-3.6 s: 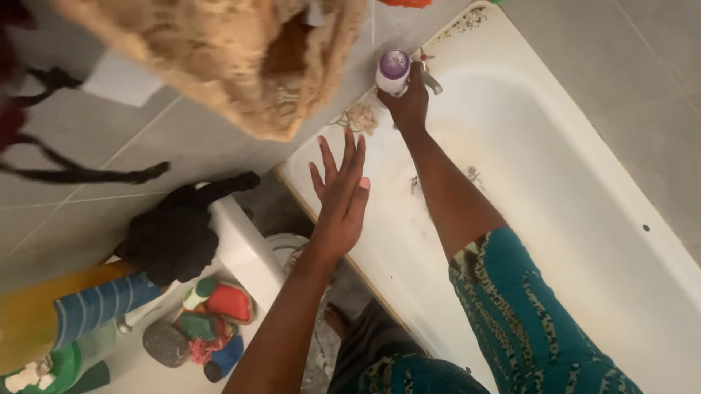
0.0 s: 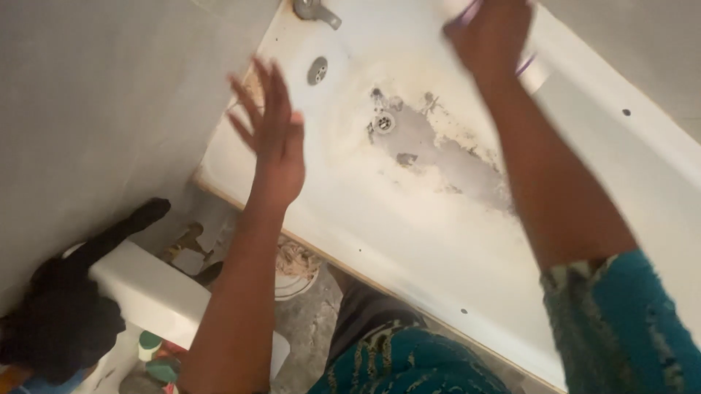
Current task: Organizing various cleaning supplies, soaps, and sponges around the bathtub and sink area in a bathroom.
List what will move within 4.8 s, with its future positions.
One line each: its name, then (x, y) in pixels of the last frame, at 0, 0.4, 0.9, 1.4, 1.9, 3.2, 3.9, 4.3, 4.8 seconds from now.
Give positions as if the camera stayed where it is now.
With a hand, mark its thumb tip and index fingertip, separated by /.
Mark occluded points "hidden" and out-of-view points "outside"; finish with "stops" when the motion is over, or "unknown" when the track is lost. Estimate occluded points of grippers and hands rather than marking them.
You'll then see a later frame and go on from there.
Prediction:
white and purple scouring powder canister: (495, 42) (415, 102) (460, 224) (599, 332) outside outside outside outside outside
left hand: (308, 115)/(283, 63) (288, 173)/(263, 131) (347, 297)/(328, 243) (570, 378)/(574, 320) outside outside outside outside outside
right hand: (445, 40)/(456, 6) (393, 108)/(374, 65) (438, 231)/(472, 192) (584, 335)/(636, 308) outside outside outside outside outside

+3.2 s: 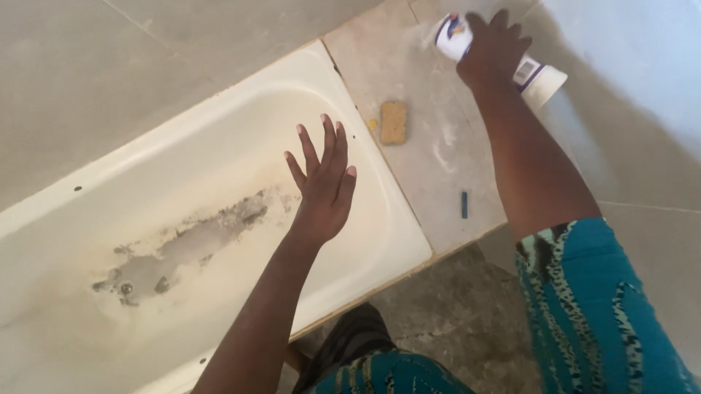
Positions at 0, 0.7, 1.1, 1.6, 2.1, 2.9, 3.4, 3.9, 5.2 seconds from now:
white and purple scouring powder canister: (499, 59) (414, 149) (269, 280) outside outside outside outside outside outside
left hand: (350, 170)/(338, 125) (301, 243)/(281, 200) (227, 352)/(195, 312) outside outside outside outside outside outside
right hand: (468, 55)/(475, 10) (390, 162)/(426, 121) (237, 316)/(252, 260) outside outside outside outside outside outside

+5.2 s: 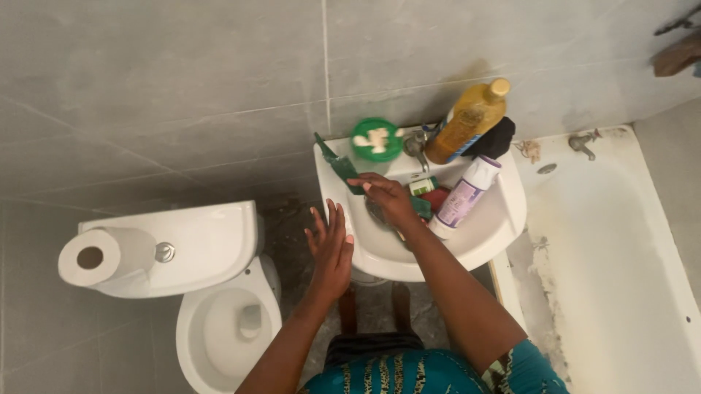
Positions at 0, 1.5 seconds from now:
dark green scouring pad: (338, 165) (573, 260)
left hand: (349, 237)/(340, 206) (568, 290)/(573, 253)
right hand: (365, 187)/(352, 181) (591, 266)/(603, 259)

